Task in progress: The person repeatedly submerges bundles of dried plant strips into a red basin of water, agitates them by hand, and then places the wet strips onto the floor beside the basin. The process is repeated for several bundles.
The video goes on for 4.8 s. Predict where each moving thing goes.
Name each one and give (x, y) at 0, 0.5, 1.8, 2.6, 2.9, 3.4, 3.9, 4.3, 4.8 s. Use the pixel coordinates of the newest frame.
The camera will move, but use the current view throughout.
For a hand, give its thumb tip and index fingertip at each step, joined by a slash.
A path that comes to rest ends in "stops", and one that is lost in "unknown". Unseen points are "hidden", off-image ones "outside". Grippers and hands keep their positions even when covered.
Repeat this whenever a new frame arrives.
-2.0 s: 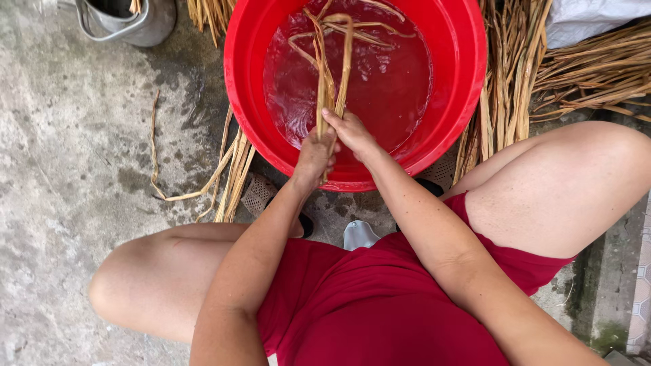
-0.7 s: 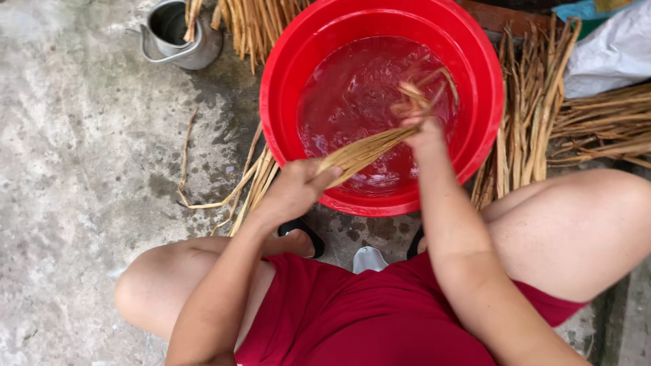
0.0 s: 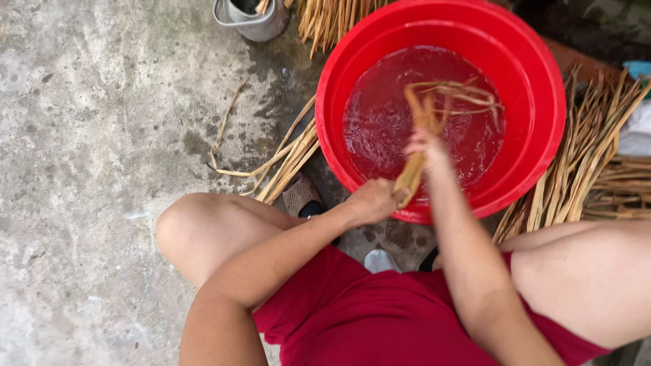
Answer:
bundle of dried plant strips: (422, 132) (404, 101) (432, 145) (405, 122) (416, 91) (418, 104) (415, 100) (411, 118) (406, 119)
left hand: (408, 190)/(389, 200) (339, 131)/(342, 141) (394, 192)/(376, 210) (392, 184)/(379, 189) (391, 143)/(381, 146) (389, 174)/(384, 166) (408, 136)/(399, 146) (403, 136)/(405, 140) (405, 135)/(399, 143)
right hand: (413, 129)/(411, 124) (520, 110)/(497, 119) (426, 123)/(421, 123) (398, 129)/(389, 132) (460, 116)/(448, 122) (403, 133)/(403, 138) (401, 138)/(403, 133) (391, 167)/(392, 167) (385, 176)/(383, 177)

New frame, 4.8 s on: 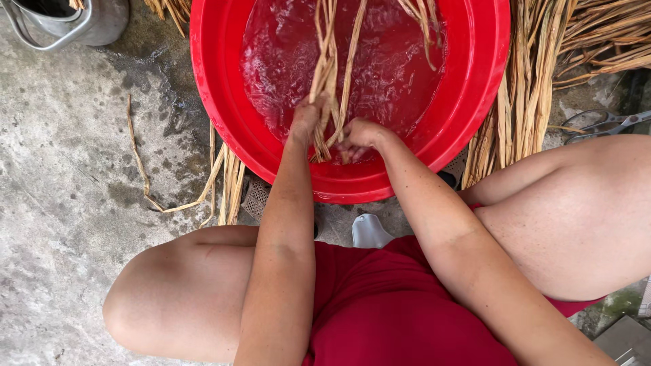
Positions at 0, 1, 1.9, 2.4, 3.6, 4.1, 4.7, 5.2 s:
bundle of dried plant strips: (329, 66) (308, 38) (321, 27) (417, 43) hidden hidden hidden hidden
bundle of dried plant strips: hidden hidden hidden hidden hidden (239, 180) (239, 152) (197, 134)
left hand: (335, 89)/(333, 97) (316, 112)/(313, 113) outside (286, 11)/(298, 5) (217, 7)/outside (189, 146)/(180, 139) (243, 151)/(234, 148) (209, 143)/(203, 136)
right hand: (334, 143)/(333, 143) (330, 100)/(344, 93) (365, 62)/(372, 75) (522, 80)/(536, 78) (536, 182)/(556, 175) (484, 54)/(484, 15) (434, 66)/(422, 32) (434, 62)/(425, 26)

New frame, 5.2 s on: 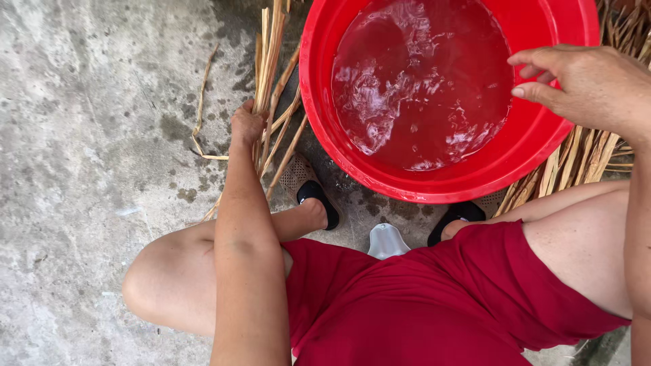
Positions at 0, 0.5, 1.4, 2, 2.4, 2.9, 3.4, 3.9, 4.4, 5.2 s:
bundle of dried plant strips: (262, 91) (282, 23) (387, 30) (373, 20) (400, 8) (452, 64) (404, 65) (429, 127) (411, 75) (359, 75)
left hand: (267, 106)/(262, 98) (287, 27)/(278, 19) (348, 75)/(358, 40) (353, 122)/(352, 98) (412, 84)/(414, 89) (399, 136)/(382, 141) (306, 112)/(313, 102) (366, 162)/(359, 157) (344, 125)/(348, 117) (301, 110)/(309, 110)
right hand: (518, 92)/(519, 58) (488, 79)/outside (405, 109)/(413, 95) (418, 122)/(419, 120) (396, 79)/(388, 83) (428, 77)/(421, 80) (513, 54)/(470, 65) (442, 88)/(434, 88) (396, 75)/(383, 75) (443, 69)/(418, 74)

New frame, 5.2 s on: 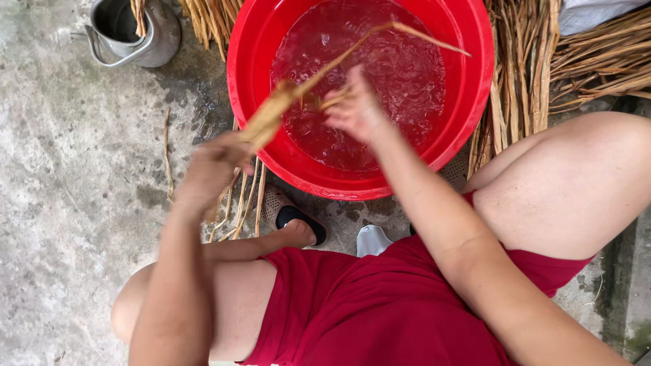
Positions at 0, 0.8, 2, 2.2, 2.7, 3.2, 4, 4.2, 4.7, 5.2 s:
bundle of dried plant strips: (280, 102) (241, 89) (311, 107) (369, 118) (288, 46) (308, 55) (304, 72) (293, 82) (374, 75) outside
left hand: (242, 147)/(251, 144) (233, 115)/(243, 120) (330, 151)/(322, 162) (340, 168)/(337, 179) (291, 113)/(294, 95) (321, 143)/(313, 120) (346, 111)/(346, 122) (320, 103)/(328, 109) (268, 71)/(276, 67) outside
right hand: (363, 71)/(350, 80) (412, 37)/(441, 31) (305, 119)/(304, 123) (366, 86)/(362, 86) (382, 62)/(393, 67) (356, 95)/(380, 85) (327, 145)/(326, 138) (326, 148)/(330, 150) (503, 61)/(507, 74) outside

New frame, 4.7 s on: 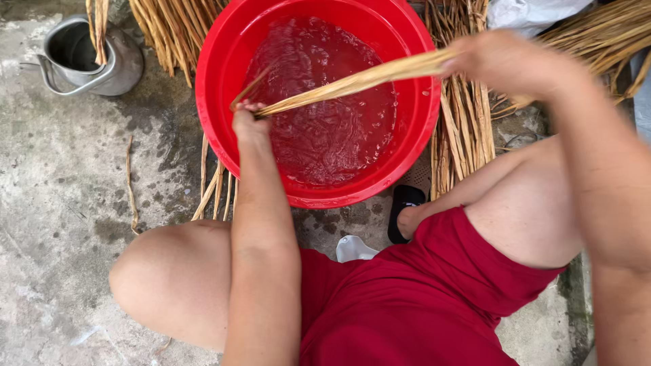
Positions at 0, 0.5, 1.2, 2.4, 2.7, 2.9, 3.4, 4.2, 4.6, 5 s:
bundle of dried plant strips: (341, 87) (610, 89) hidden hidden hidden hidden hidden hidden hidden hidden
bundle of dried plant strips: (216, 188) (216, 188) (216, 188) (207, 196) (132, 146) (130, 117) (287, 99) (275, 74) (281, 93) (285, 87)
left hand: (240, 90)/(248, 86) (273, 11)/outside (137, 95)/(132, 85) (205, 177)/(204, 183) (141, 124)/(115, 122) (169, 67)/(149, 60) (265, 98)/(294, 54) (334, 132)/(339, 150) (309, 139)/(307, 146) (309, 132)/(316, 138)
right hand: (449, 69)/(453, 81) (604, 109)/(589, 114) (526, 144)/(530, 138) (390, 64)/(379, 49) (394, 68)/(382, 50) (405, 59)/(392, 37) (426, 73)/(418, 54) (328, 112)/(344, 90) (334, 123)/(333, 130) (329, 134)/(329, 129)

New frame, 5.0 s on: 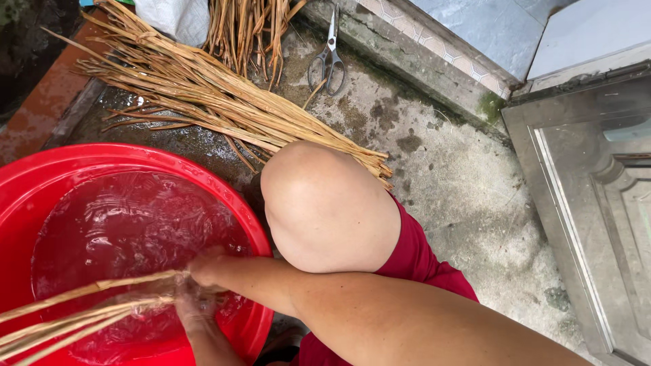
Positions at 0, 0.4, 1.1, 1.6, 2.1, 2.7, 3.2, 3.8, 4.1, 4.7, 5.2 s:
bundle of dried plant strips: (102, 310) (106, 294) (78, 320) (138, 267) outside outside (145, 351) outside outside outside outside
left hand: (181, 272)/(193, 261) (165, 276)/(165, 270) (182, 274)/(191, 273) (227, 269)/(216, 274) outside (200, 355)/(189, 345) outside/(202, 362) outside outside outside outside
right hand: (192, 266)/(188, 256) (195, 271)/(193, 265) (189, 223)/(191, 204) (177, 260)/(179, 264) (149, 185)/(145, 204) (106, 319)/(119, 318) (133, 248)/(124, 250) (123, 363)/(128, 360) (159, 231)/(149, 231) (119, 364)/(129, 361) (175, 186)/(167, 196)

